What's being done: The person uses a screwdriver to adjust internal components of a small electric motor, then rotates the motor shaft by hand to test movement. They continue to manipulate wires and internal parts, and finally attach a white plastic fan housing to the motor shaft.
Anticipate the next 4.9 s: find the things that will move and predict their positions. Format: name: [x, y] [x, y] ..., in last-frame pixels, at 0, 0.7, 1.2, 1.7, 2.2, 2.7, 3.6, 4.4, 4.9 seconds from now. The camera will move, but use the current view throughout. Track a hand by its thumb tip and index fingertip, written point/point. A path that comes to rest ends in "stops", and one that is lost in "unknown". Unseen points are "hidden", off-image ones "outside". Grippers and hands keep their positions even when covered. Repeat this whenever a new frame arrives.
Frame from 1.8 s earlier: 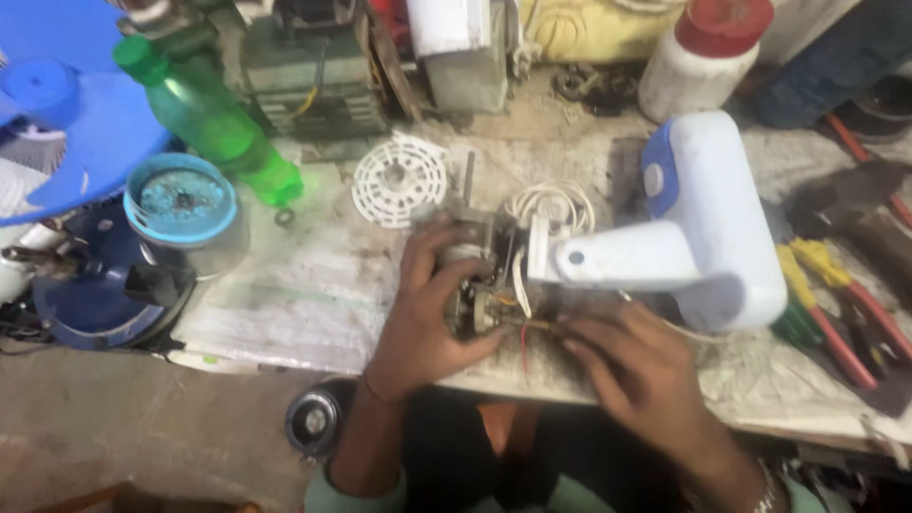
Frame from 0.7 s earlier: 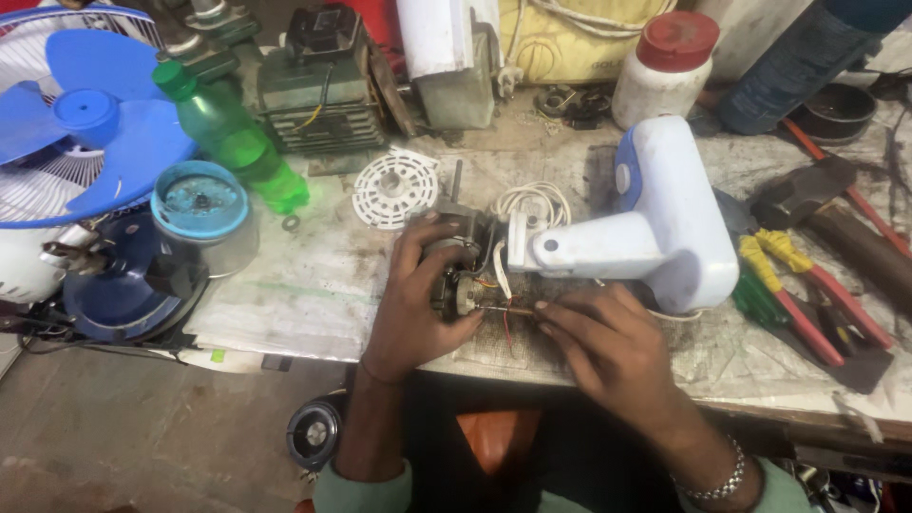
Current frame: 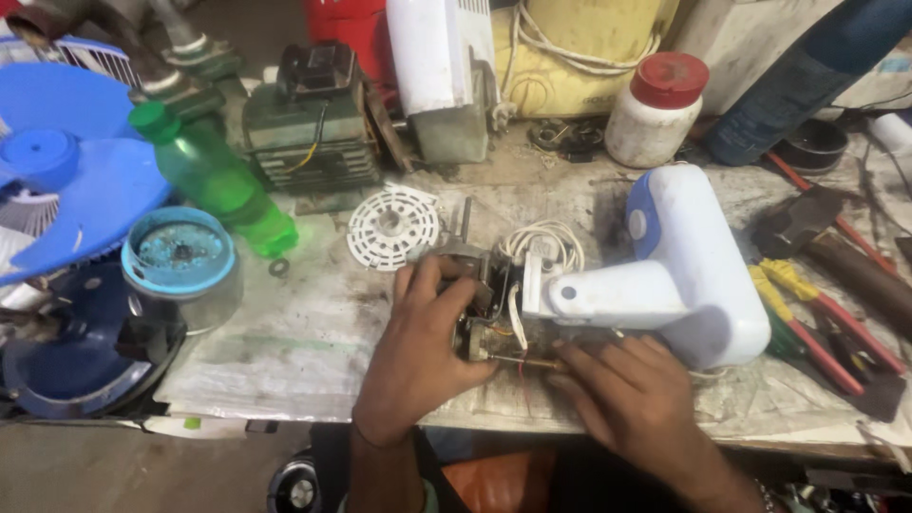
amber-handled screwdriver: [569, 368] [567, 378] [560, 385] [556, 384] [569, 385] [563, 378] [570, 378] hidden hidden
left hand: [495, 362]/[483, 301] [506, 372]/[484, 309] [502, 373]/[487, 310] [513, 371]/[491, 314] [498, 387]/[500, 356] [498, 388]/[499, 362] [504, 380]/[496, 355] [489, 340]/[491, 314] [510, 349]/[508, 328]
right hand: [556, 379]/[560, 343] [574, 399]/[568, 362] [566, 402]/[561, 369] [566, 405]/[567, 372] [568, 404]/[566, 376] [575, 410]/[570, 382] [582, 401]/[572, 359] [568, 426]/[520, 355] [561, 426]/[520, 361]

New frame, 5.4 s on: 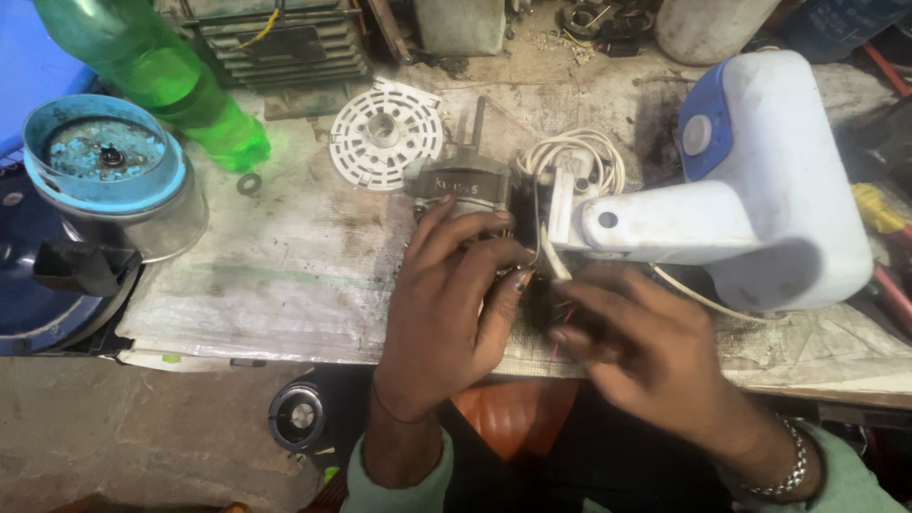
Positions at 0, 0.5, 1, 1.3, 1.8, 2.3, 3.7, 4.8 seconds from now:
amber-handled screwdriver: hidden hidden [552, 276] [542, 291] [559, 323] [555, 322] [569, 328] [558, 317]
left hand: [517, 277]/[519, 255] [520, 270]/[521, 244] [452, 240]/[451, 221] [458, 240]/[457, 226] [430, 246]/[423, 225] [381, 261]/[393, 231] [505, 252]/[499, 221] [514, 272]/[507, 209]
right hand: [567, 339]/[559, 281] [587, 314]/[583, 249] [555, 289]/[529, 246] [542, 294]/[533, 244] [542, 296]/[544, 273] [538, 306]/[544, 275] [554, 311]/[539, 256] [546, 317]/[543, 222]

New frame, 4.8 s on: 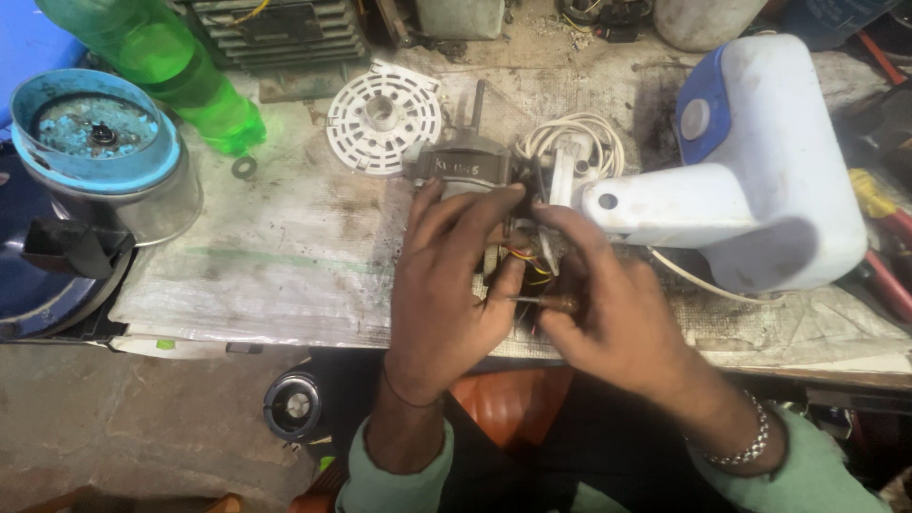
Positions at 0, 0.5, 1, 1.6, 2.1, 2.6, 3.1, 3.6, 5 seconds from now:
amber-handled screwdriver: [564, 304] [558, 301] [560, 302] [569, 308] [628, 310] hidden hidden hidden [674, 301]
left hand: [521, 257]/[517, 191] [498, 252]/[515, 224] [485, 225]/[479, 194] [513, 261]/[526, 235] [525, 264]/[524, 240] [515, 260]/[517, 240] [509, 281]/[520, 245] [441, 258]/[426, 228] [498, 298]/[469, 199]
right hand: [552, 305]/[550, 207] [550, 303]/[550, 208] [547, 309]/[533, 233] [558, 316]/[549, 286] [591, 287]/[580, 264] [586, 312]/[587, 305] [565, 307]/[559, 284] [755, 289]/[741, 241] [673, 325]/[648, 265]

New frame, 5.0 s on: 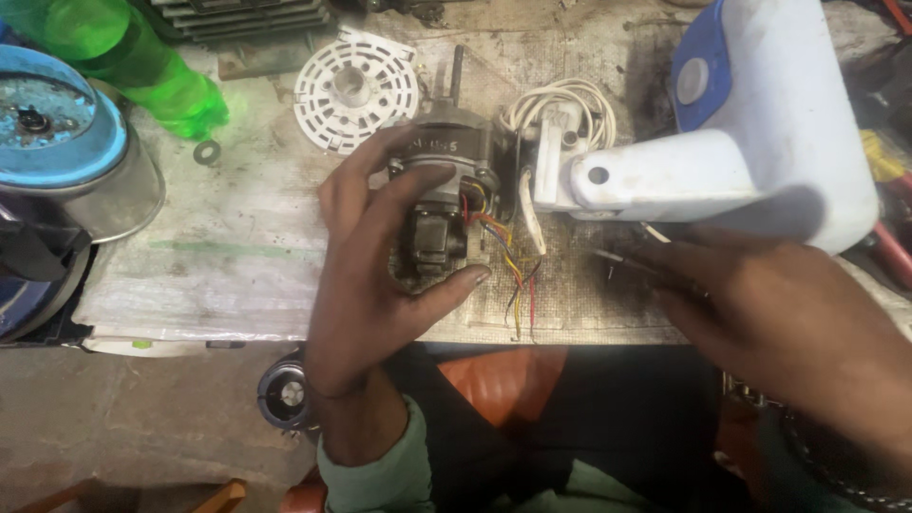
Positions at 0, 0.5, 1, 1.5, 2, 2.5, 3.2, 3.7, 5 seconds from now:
amber-handled screwdriver: [667, 278] [641, 279] [653, 291] stops
left hand: [483, 282]/[446, 177] [482, 280]/[430, 154] [482, 283]/[440, 213] [499, 256]/[487, 256] [500, 276]/[495, 208] [499, 292]/[446, 137] [493, 268]/[449, 144] [499, 250]/[444, 133] [490, 247]/[444, 135]
right hand: [665, 302]/[639, 240] [642, 272]/[650, 236] [483, 88]/[440, 67] [471, 102]/[446, 86] [535, 185]/[511, 169] [560, 178]/[542, 156] [535, 228]/[515, 217] [537, 229]/[508, 223] [450, 55]/[462, 74]

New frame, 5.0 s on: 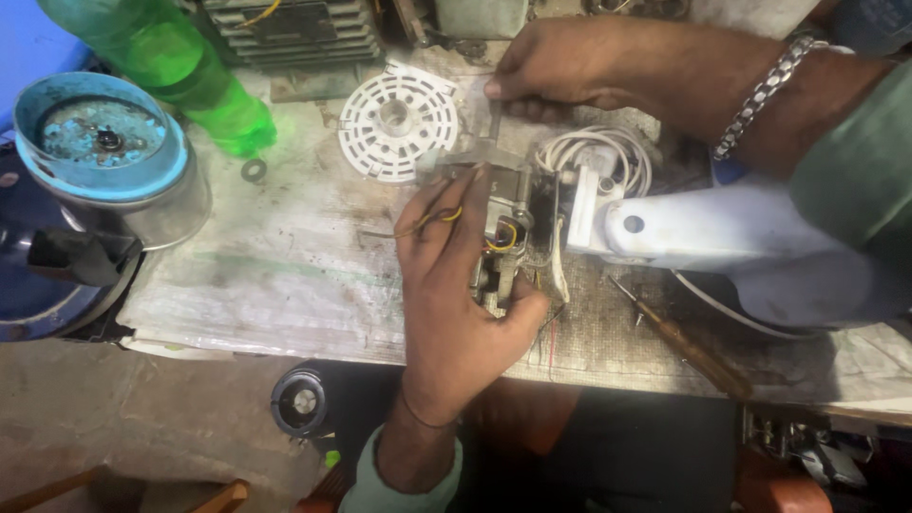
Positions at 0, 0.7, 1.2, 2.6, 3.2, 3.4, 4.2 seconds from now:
left hand: [517, 283]/[481, 174] [519, 285]/[484, 176] [519, 286]/[484, 177] [520, 292]/[485, 180] [513, 294]/[482, 181] [512, 294]/[482, 184] [515, 291]/[519, 218]
right hand: [488, 91]/[497, 109] [490, 83]/[494, 77] [502, 77]/[497, 89] [499, 99]/[517, 119] [491, 94]/[532, 122] [494, 90]/[506, 116] [486, 81]/[535, 119]

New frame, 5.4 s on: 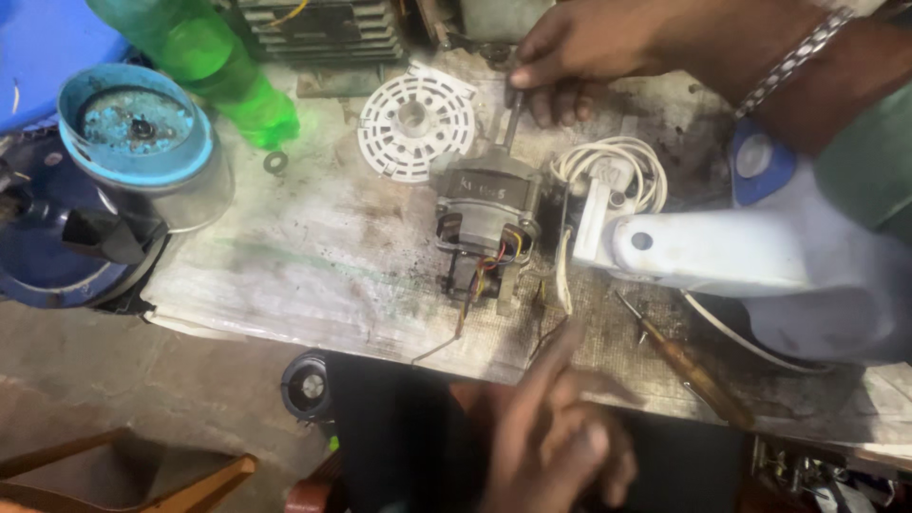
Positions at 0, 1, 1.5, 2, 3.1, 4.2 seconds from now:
left hand: [612, 423]/[580, 317] [549, 322]/[549, 291] [553, 322]/[553, 285] [558, 322]/[553, 281] [561, 326]/[555, 284] [573, 337]/[564, 267]
right hand: [512, 77]/[525, 111] [513, 89]/[525, 113] [506, 85]/[533, 121] [509, 87]/[544, 121] [507, 81]/[534, 113] [503, 89]/[533, 123]

